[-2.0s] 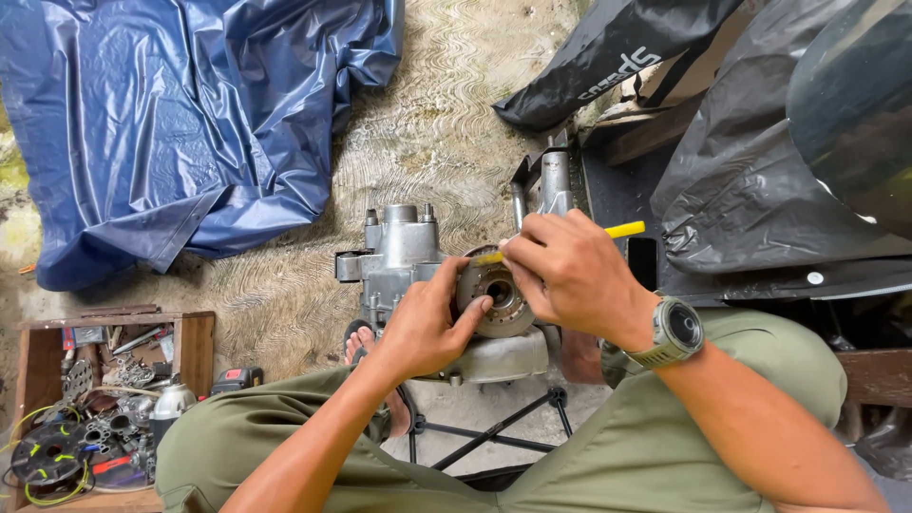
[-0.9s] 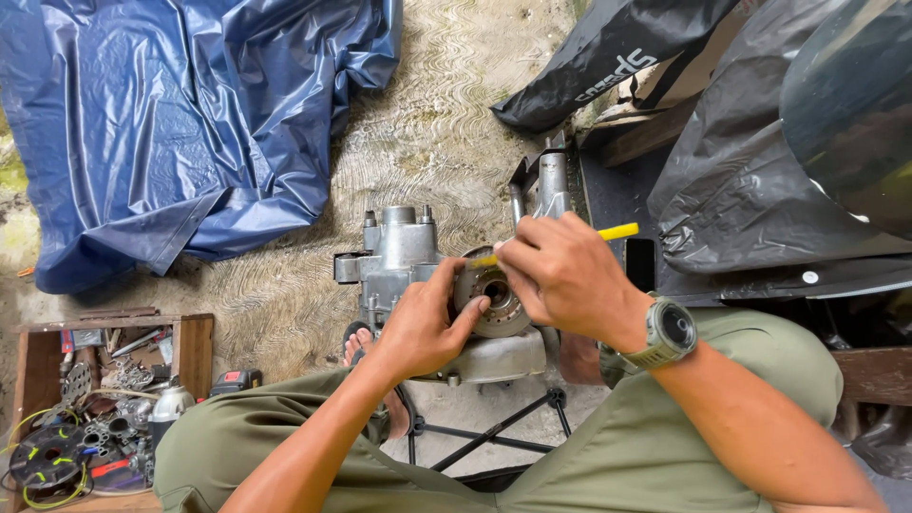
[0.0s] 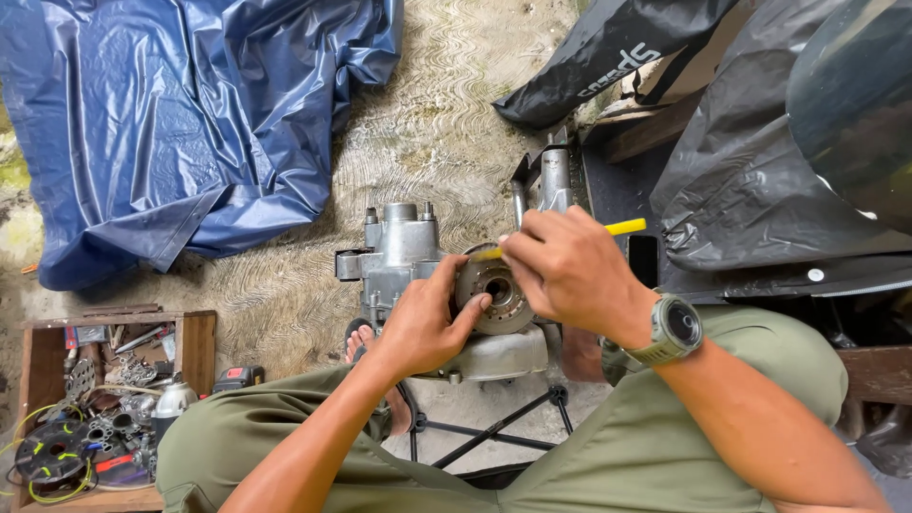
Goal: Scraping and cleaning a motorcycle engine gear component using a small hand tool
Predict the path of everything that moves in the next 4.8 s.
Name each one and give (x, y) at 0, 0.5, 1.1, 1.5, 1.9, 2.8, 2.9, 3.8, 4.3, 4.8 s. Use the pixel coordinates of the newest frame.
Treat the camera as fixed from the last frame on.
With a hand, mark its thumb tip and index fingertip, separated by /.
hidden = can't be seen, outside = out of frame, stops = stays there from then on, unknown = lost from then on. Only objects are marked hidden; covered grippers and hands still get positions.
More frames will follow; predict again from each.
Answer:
yellow-handled small brush: (557, 241) (550, 250) (554, 246) (550, 250) (540, 258) (555, 244) (553, 247) (542, 256) (554, 248) (540, 259)
right hand: (505, 255)/(511, 257) (497, 269)/(503, 271) (500, 263)/(505, 264) (499, 267)/(501, 271) (491, 275)/(495, 278) (501, 262)/(504, 260) (499, 264)/(501, 262) (492, 273)/(494, 275) (501, 263)/(508, 262) (489, 278)/(494, 277)

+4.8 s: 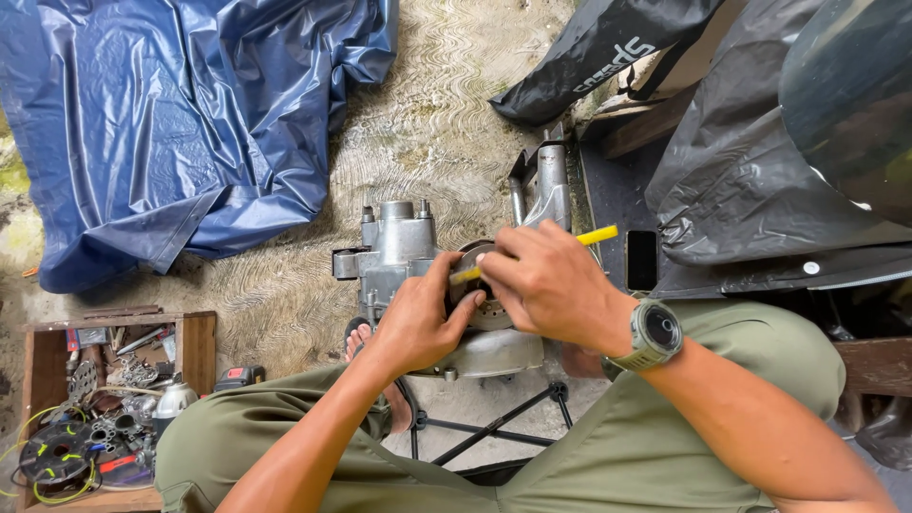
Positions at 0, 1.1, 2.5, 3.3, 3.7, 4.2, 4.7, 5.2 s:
yellow-handled small brush: (534, 255) (538, 252) (548, 243) (543, 248) (540, 251) (545, 246) (543, 248) (550, 243)
right hand: (483, 274)/(488, 274) (487, 270)/(491, 272) (496, 260)/(502, 260) (492, 265)/(498, 267) (488, 268)/(499, 269) (494, 263)/(503, 264) (492, 265)/(501, 269) (497, 259)/(505, 261)

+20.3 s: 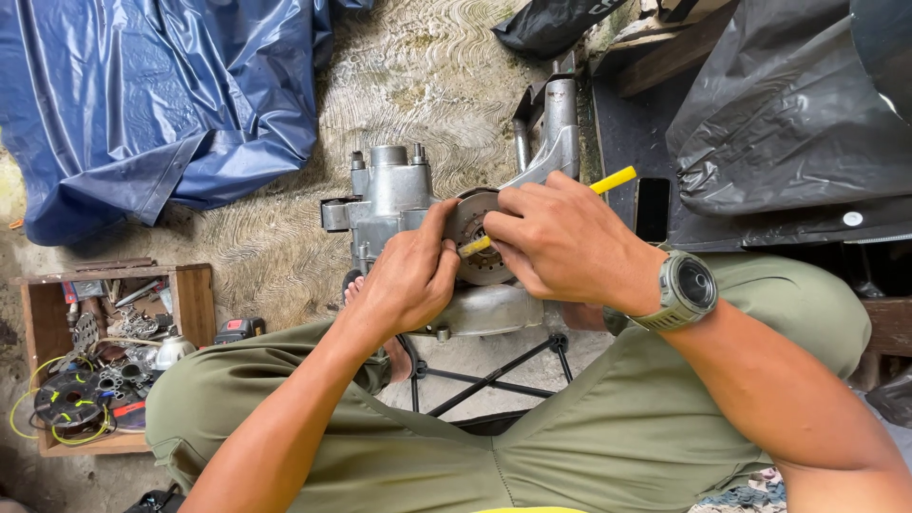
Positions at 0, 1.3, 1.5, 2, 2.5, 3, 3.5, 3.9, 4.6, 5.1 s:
yellow-handled small brush: (547, 212) (556, 216) (556, 216) (562, 216) (570, 214) (573, 213) (574, 213) (577, 210) (582, 201) (582, 206)
right hand: (494, 239)/(505, 238) (504, 250)/(513, 251) (505, 250)/(515, 251) (515, 254)/(521, 255) (522, 254)/(528, 255) (526, 254)/(532, 257) (527, 256)/(533, 256) (529, 252)/(536, 252) (529, 240)/(537, 238) (530, 245)/(537, 243)

